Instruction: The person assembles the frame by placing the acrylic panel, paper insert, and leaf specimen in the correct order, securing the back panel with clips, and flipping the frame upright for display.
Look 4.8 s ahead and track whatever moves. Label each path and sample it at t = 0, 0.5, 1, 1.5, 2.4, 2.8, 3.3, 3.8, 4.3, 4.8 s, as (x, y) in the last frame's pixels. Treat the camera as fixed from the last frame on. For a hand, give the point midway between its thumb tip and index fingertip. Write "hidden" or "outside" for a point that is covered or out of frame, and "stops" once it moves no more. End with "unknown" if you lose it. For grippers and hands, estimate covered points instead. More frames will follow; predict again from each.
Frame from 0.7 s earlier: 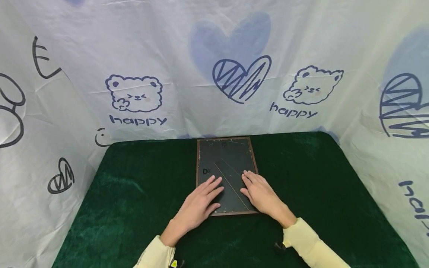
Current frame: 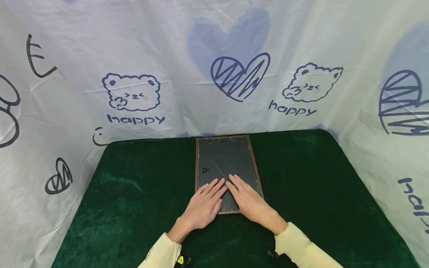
left hand: (223, 190) (222, 189) (221, 189) (221, 189) (221, 190) (221, 190) (221, 189) (229, 185) (233, 185) (233, 186)
right hand: (230, 187) (220, 193) (222, 196) (226, 201) (225, 203) (225, 200) (249, 180) (255, 185) (255, 181) (256, 185)

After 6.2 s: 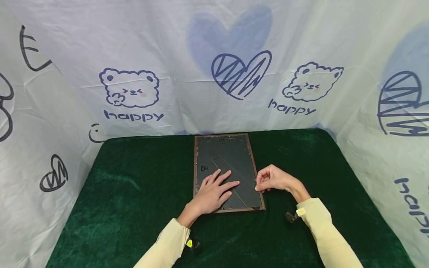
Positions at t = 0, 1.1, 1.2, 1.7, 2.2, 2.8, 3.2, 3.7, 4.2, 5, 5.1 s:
right hand: (254, 185) (253, 184) (253, 184) (253, 183) (254, 183) (253, 183) (251, 172) (229, 184) stops

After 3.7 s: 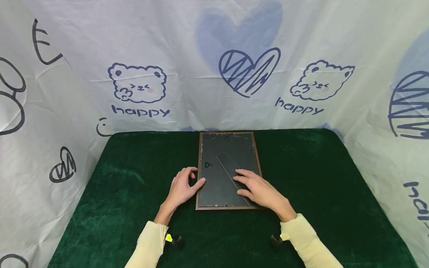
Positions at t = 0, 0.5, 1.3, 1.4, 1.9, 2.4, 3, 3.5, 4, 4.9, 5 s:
left hand: (200, 173) (198, 172) (198, 170) (198, 170) (200, 173) (201, 175) (198, 162) stops

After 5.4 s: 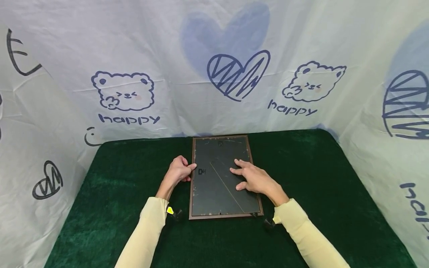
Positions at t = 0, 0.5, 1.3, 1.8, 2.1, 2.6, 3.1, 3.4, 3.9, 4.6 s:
left hand: (192, 165) (193, 164) (209, 164) (228, 181) stops

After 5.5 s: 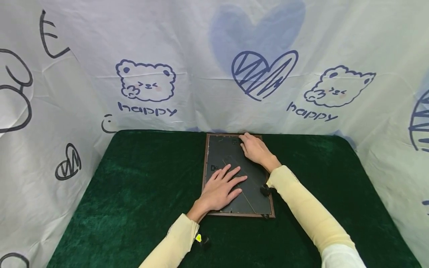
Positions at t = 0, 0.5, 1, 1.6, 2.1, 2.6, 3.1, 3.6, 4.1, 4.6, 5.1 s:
brown wooden picture frame: (236, 173) (236, 173) (236, 173) (236, 173) (234, 173) (232, 171) (231, 173) (232, 172) (231, 161) (229, 149) (231, 144)
right hand: (237, 140) (238, 142) (244, 139) (265, 171) (260, 171) (258, 171) (258, 172) (258, 171) (256, 163) (257, 153) (261, 151)

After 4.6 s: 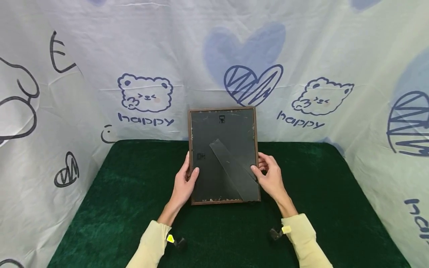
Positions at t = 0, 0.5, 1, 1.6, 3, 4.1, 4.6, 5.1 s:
brown wooden picture frame: (224, 156) (225, 151) (233, 155) (229, 151) (238, 156) (246, 156) (251, 157) (252, 158)
left hand: (193, 158) (194, 158) (199, 165) (199, 165) (205, 170) (217, 176) (227, 181) (235, 186)
right hand: (250, 159) (253, 156) (254, 159) (250, 164) (258, 163) (259, 159) (253, 162) (248, 169)

